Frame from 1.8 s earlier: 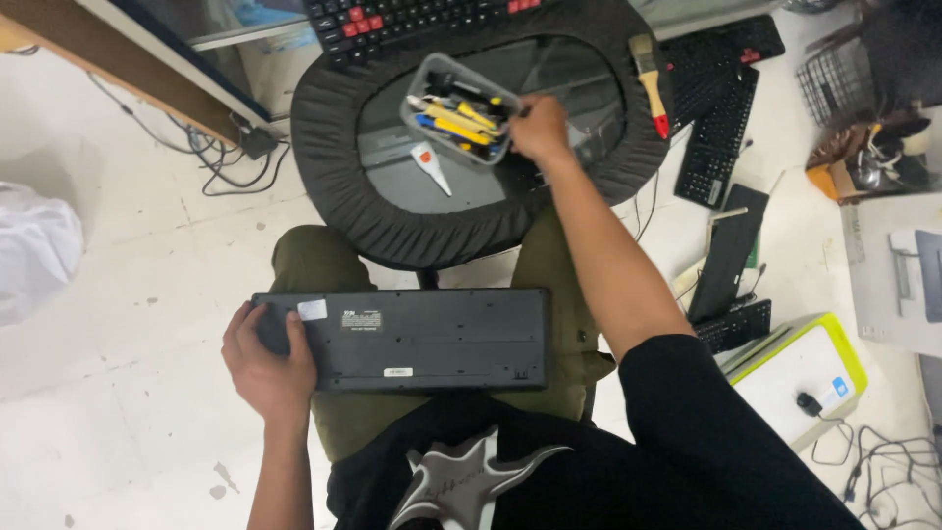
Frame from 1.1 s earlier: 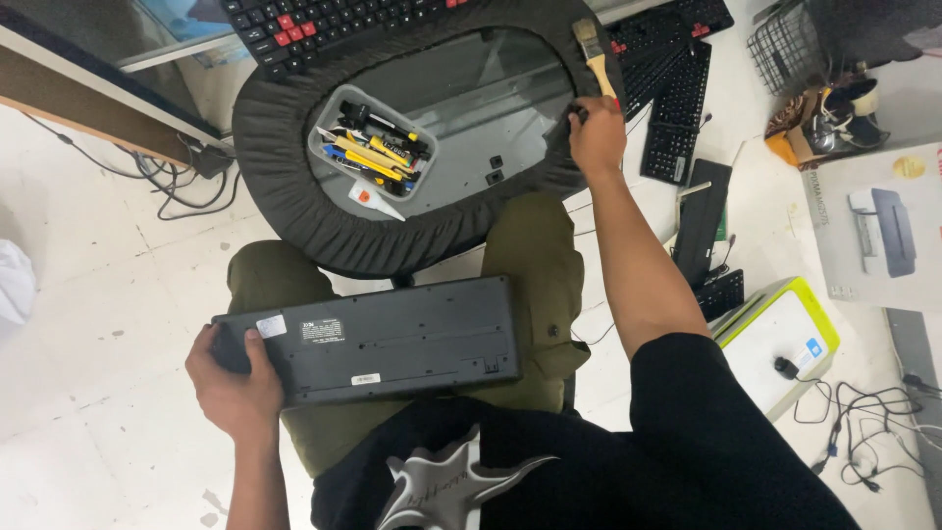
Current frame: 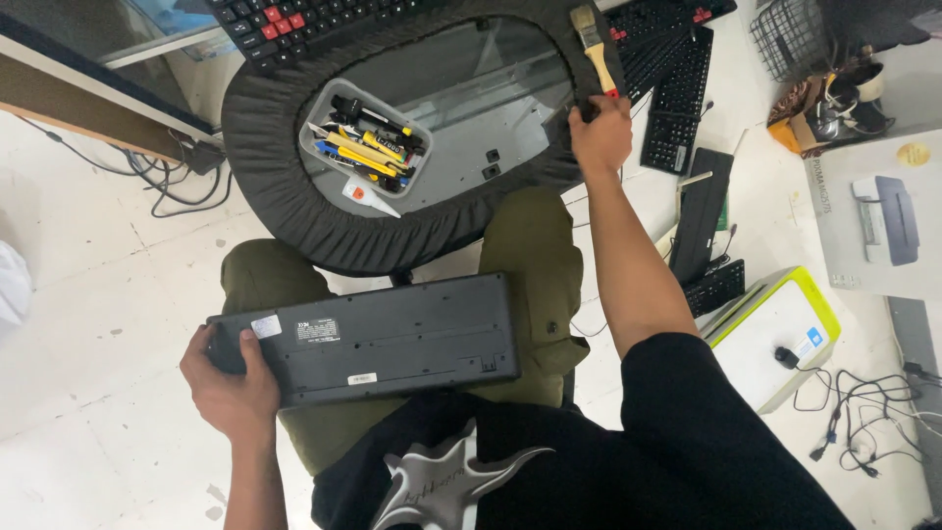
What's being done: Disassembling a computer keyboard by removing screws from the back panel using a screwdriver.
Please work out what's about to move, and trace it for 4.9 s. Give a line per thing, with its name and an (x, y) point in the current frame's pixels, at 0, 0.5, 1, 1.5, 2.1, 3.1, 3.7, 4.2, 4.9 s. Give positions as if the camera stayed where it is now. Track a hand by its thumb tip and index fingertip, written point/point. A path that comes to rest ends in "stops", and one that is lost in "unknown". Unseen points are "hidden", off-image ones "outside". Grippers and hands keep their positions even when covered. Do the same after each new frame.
black-handled screwdriver: (587, 110) (609, 101) (547, 113) (555, 148) (540, 284) (560, 306) (552, 307) (580, 287) (562, 284)
left hand: (243, 335)/(209, 329) (244, 335)/(210, 329) (244, 334)/(211, 327) (249, 332)/(216, 326) (448, 295)/(432, 266) (504, 307)/(495, 293) (502, 307)/(494, 293) (503, 310)/(507, 282) (504, 307)/(515, 289)
right hand: (575, 109)/(591, 100) (599, 100)/(596, 95) (536, 112)/(537, 105) (539, 146)/(537, 145) (512, 284)/(507, 278) (528, 298)/(527, 291) (528, 301)/(525, 295) (583, 288)/(589, 256) (567, 282)/(580, 257)

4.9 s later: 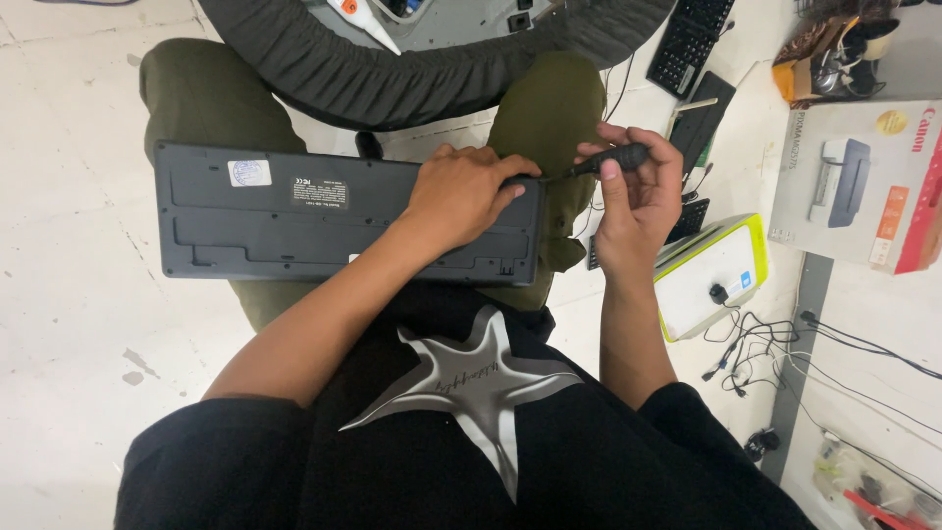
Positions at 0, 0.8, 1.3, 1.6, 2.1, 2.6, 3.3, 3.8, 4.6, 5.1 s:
black-handled screwdriver: (605, 162) (593, 166) (582, 174) (597, 172) (590, 168) (587, 179) (588, 176) (577, 181) (586, 174) (581, 180)
left hand: (520, 185)/(533, 167) (522, 186)/(536, 170) (532, 189)/(539, 171) (537, 189)/(541, 169) (543, 172)/(570, 149) (568, 197)/(596, 126) (544, 194)/(573, 116) (523, 208)/(524, 167) (519, 202)/(520, 168) (521, 203)/(515, 158)
right hand: (612, 159)/(636, 132) (579, 164)/(610, 135) (568, 169)/(597, 150) (580, 165)/(602, 145) (572, 164)/(602, 155) (575, 182)/(589, 157) (567, 173)/(602, 159) (572, 181)/(582, 162) (572, 168)/(603, 159) (579, 181)/(582, 161)

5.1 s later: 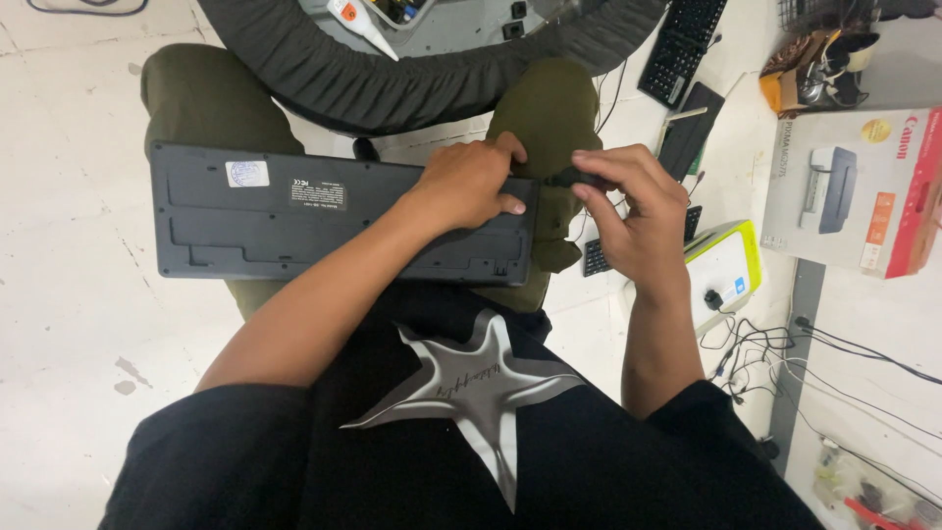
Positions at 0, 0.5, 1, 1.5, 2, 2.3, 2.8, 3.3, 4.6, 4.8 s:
right hand: (575, 180)/(577, 160) (578, 179)/(573, 153) (580, 171)/(582, 152) (560, 172)/(587, 165) (561, 174)/(585, 164) (565, 174)/(570, 147) (560, 166)/(577, 156) (554, 182)/(583, 166) (560, 176)/(590, 167) (560, 175)/(586, 153)

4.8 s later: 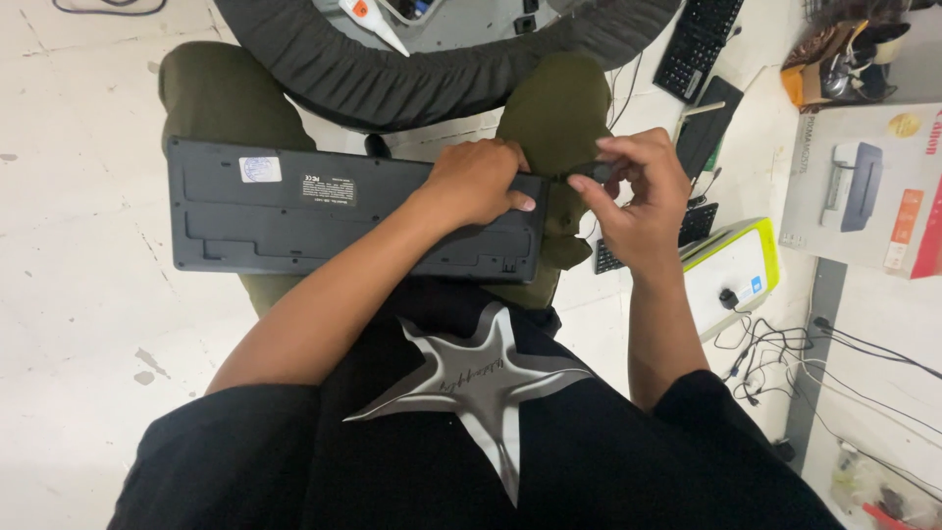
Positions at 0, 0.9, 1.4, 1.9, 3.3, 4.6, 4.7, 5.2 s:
clear plastic tub of tools: (411, 4) (411, 4) (411, 4) (411, 4) (411, 4) outside outside outside
black-handled screwdriver: (589, 172) (592, 175) (584, 179) (589, 155) hidden outside outside outside
left hand: (529, 201)/(516, 172) (530, 201)/(517, 170) (529, 201)/(517, 171) (528, 204)/(519, 170) (291, 182)/(265, 173) (284, 172)/(263, 165) stops
right hand: (571, 172)/(598, 151) (572, 168)/(599, 152) (575, 175)/(576, 155) (605, 139)/(616, 131) (500, 30)/(509, 17) outside outside outside

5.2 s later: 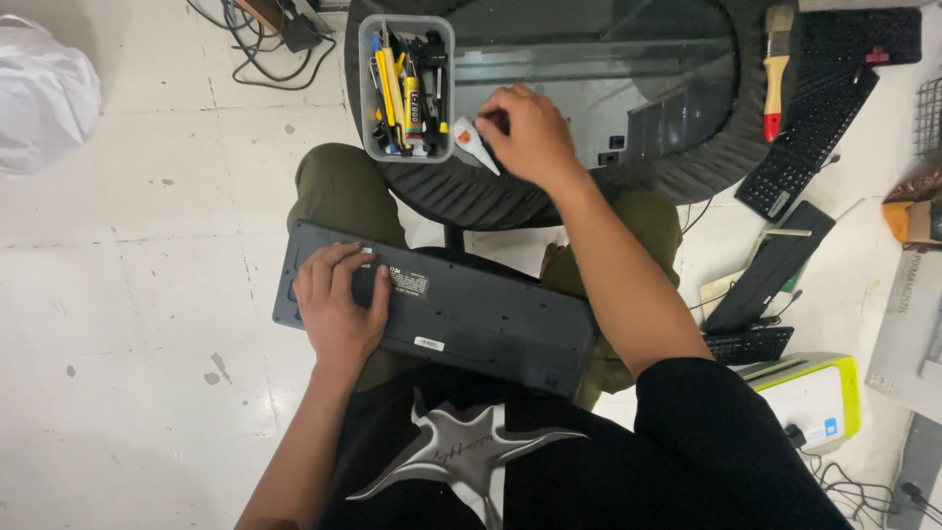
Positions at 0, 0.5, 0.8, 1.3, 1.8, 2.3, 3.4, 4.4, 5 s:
black-handled screwdriver: (497, 121) (517, 103) hidden hidden hidden hidden hidden hidden hidden
small white glue bottle with orange label: (473, 143) (479, 92) (486, 86) stops
right hand: (478, 126)/(484, 119) (503, 114)/(523, 100) (469, 199)/(479, 158) (486, 189)/(498, 179) (574, 110)/(581, 91) (564, 37)/outside (584, 6)/outside (675, 29)/(740, 26) (667, 104)/(686, 123)

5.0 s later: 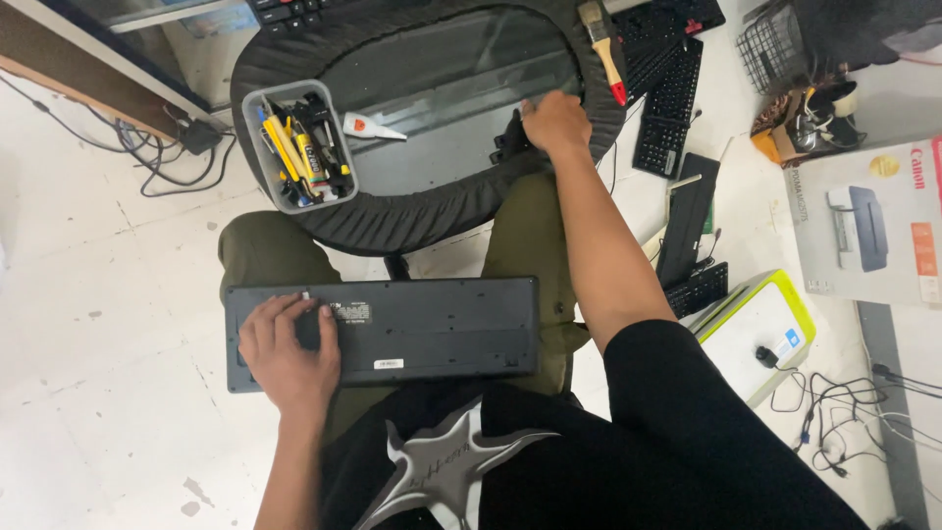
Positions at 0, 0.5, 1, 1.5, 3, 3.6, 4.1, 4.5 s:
clear plastic tub of tools: (299, 147) (299, 147) (302, 145) (449, 63) (470, 71) stops
black-handled screwdriver: hidden hidden hidden hidden (367, 185) (332, 151) (372, 139) (406, 129)
left hand: (319, 305)/(309, 303) (320, 311)/(302, 306) (318, 309)/(301, 305) (314, 304)/(300, 299) (318, 194)/(304, 193) (297, 195)/(288, 193) (319, 181)/(307, 189) (131, 313)/(147, 304)
right hand: (526, 100)/(550, 111) (507, 125)/(511, 113) (346, 168)/(353, 156) (488, 92)/(487, 85) (351, 189)/(353, 183) (326, 155)/(327, 149) (382, 151)/(374, 138) (399, 136)/(394, 131)

